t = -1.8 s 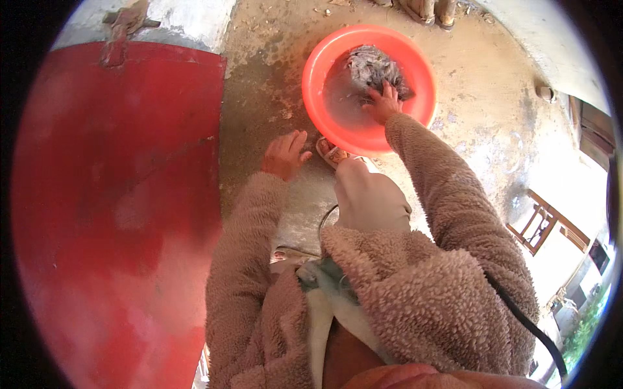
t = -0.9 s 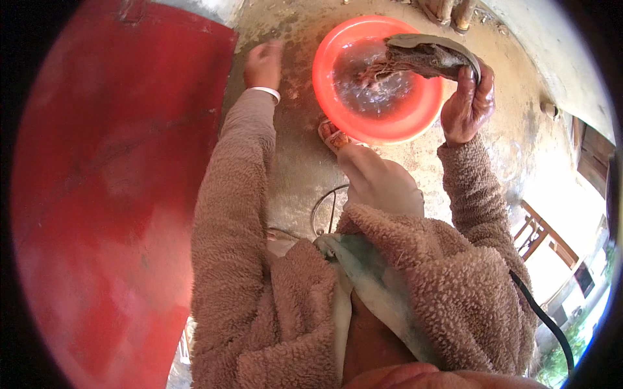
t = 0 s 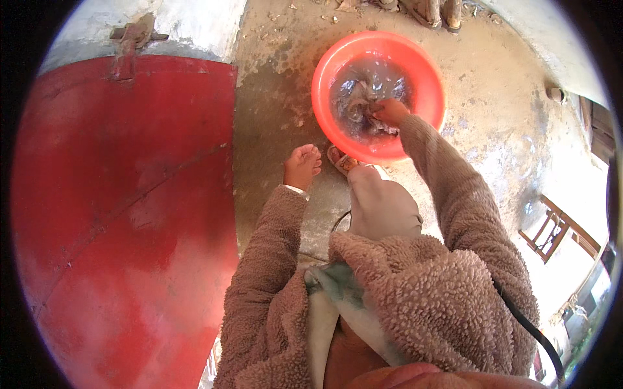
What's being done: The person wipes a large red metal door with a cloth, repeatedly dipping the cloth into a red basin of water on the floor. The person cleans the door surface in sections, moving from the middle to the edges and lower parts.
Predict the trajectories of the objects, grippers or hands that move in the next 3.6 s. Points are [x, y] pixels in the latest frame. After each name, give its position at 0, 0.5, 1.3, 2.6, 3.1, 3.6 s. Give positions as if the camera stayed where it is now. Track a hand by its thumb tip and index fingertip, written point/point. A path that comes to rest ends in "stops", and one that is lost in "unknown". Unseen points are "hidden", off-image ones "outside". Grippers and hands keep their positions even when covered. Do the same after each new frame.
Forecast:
grey cleaning cloth: [365, 104] [436, 121] [420, 90] [338, 99] hidden [163, 381]
left hand: [314, 147]/[314, 147] [359, 113]/[345, 84] [403, 79]/[393, 67] [227, 237]/[213, 236] [240, 254]/[227, 253] [241, 268]/[222, 263]
right hand: [374, 116]/[373, 102] [477, 114]/[458, 103] [428, 85]/[405, 74] [342, 79]/[317, 85] unknown

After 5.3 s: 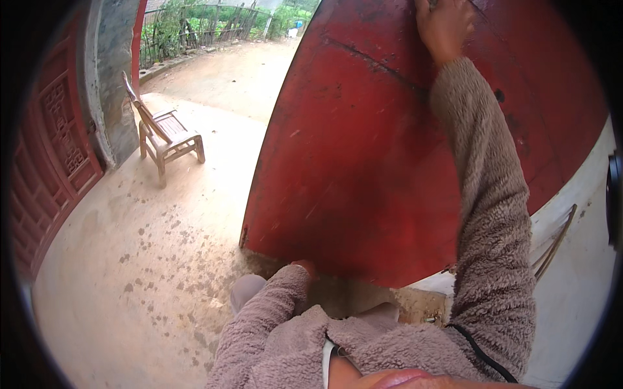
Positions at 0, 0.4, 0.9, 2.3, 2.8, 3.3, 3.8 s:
grey cleaning cloth: hidden [264, 135] hidden hidden [429, 180] [437, 183] [534, 134]
left hand: [319, 278]/[312, 270] [319, 272]/[313, 264] [315, 280]/[308, 271] [306, 266]/[304, 255] [379, 137]/[389, 110] [421, 108]/[425, 74] unknown
right hand: [412, 1]/outside [288, 146]/[275, 137] unknown

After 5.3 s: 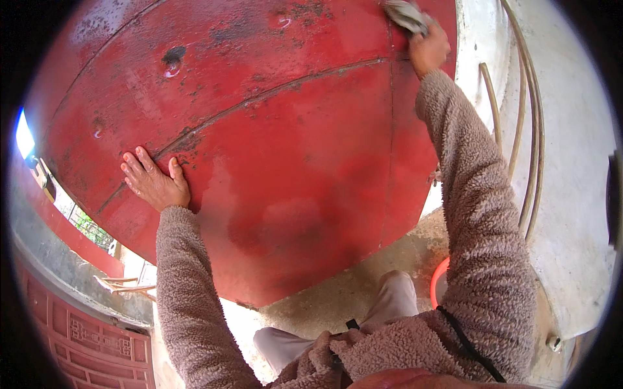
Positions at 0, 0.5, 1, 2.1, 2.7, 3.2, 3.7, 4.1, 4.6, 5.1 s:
grey cleaning cloth: [406, 17] [365, 39] [432, 126] [411, 137] [378, 210] [381, 201] [398, 182] [388, 226] [424, 168] [445, 175]
left hand: [173, 156]/[138, 147] [166, 161]/[135, 150] [165, 162]/[131, 152] [171, 159]/[132, 148] [176, 157]/[136, 144] [173, 168]/[131, 154] [183, 163]/[136, 147] [167, 163]/[126, 155] [154, 166]/[115, 159] [150, 168]/[116, 161]
right hand: [416, 31]/[420, 21] [387, 34]/[374, 22] [427, 125]/[428, 118] [401, 141]/[405, 138] [384, 207]/[388, 194] [382, 201]/[390, 194] [396, 182]/[400, 177] [398, 212]/[397, 210] [428, 167]/[432, 164] [441, 174]/[447, 169]

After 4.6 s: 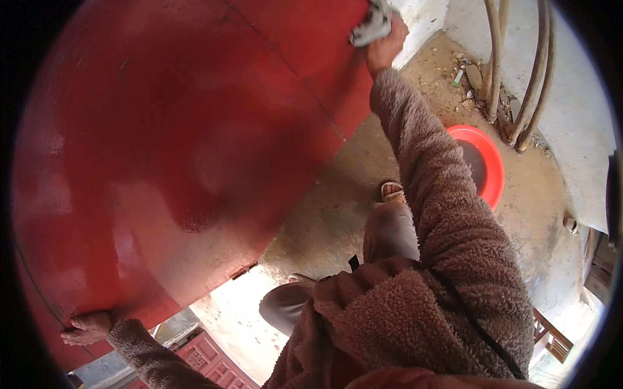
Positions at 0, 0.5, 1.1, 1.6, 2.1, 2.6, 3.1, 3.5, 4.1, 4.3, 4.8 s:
grey cleaning cloth: [373, 24] [412, 27] [388, 84] [327, 158] [344, 132] [348, 136] [258, 90] [268, 199] [231, 224] [84, 237] [244, 160]
right hand: [379, 20]/[385, 15] [406, 26]/[413, 18] [379, 94]/[384, 91] [320, 149]/[326, 140] [337, 120]/[332, 118] [339, 125]/[334, 124] [275, 117]/[268, 93] [286, 201]/[287, 192] [258, 202]/[247, 196] [273, 168]/[266, 162] [273, 176]/[266, 176]

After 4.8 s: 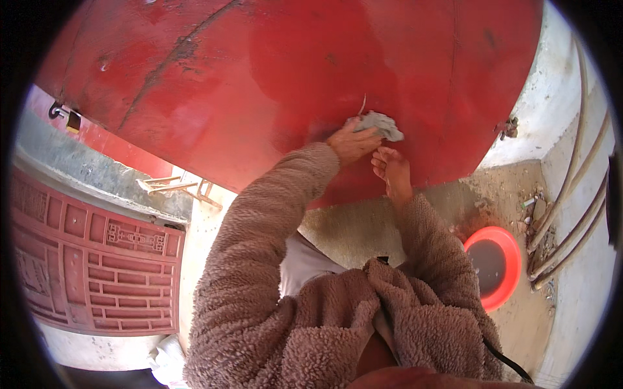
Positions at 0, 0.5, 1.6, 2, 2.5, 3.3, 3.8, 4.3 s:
grey cleaning cloth: [380, 125] [386, 70] [226, 34] [313, 108] [177, 89] [214, 145] [231, 168] hidden
left hand: [362, 145]/[379, 136] [374, 99]/[391, 87] [238, 69]/[223, 51] [298, 118]/[306, 109] [197, 106]/[187, 94] [111, 113]/[107, 108] [245, 156]/[222, 160] [192, 161]/[191, 159]
right hand: [385, 151]/[378, 149] [390, 155]/[382, 153] [369, 163]/[364, 162] [357, 168]/[355, 169] [353, 193]/[351, 185] [350, 223]/[349, 214] [344, 231]/[341, 222] [352, 236]/[349, 225]

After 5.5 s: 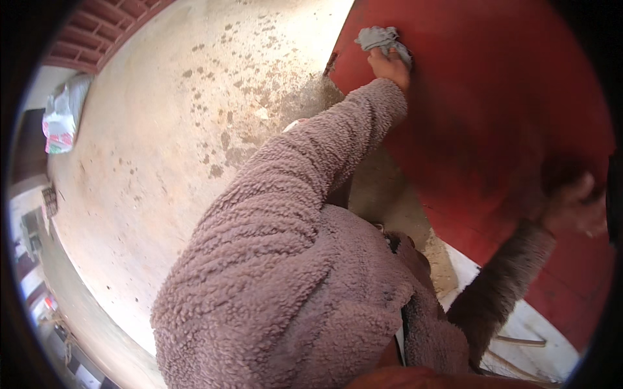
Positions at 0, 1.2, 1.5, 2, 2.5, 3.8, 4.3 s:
grey cleaning cloth: [383, 43] [328, 62] [331, 38] [360, 43] [362, 70] [437, 187] [397, 148]
left hand: [391, 49]/[382, 48] [327, 52]/[329, 54] [341, 42]/[336, 44] [371, 52]/[367, 51] [384, 67]/[377, 69] [437, 46]/outside [443, 67]/[414, 12]

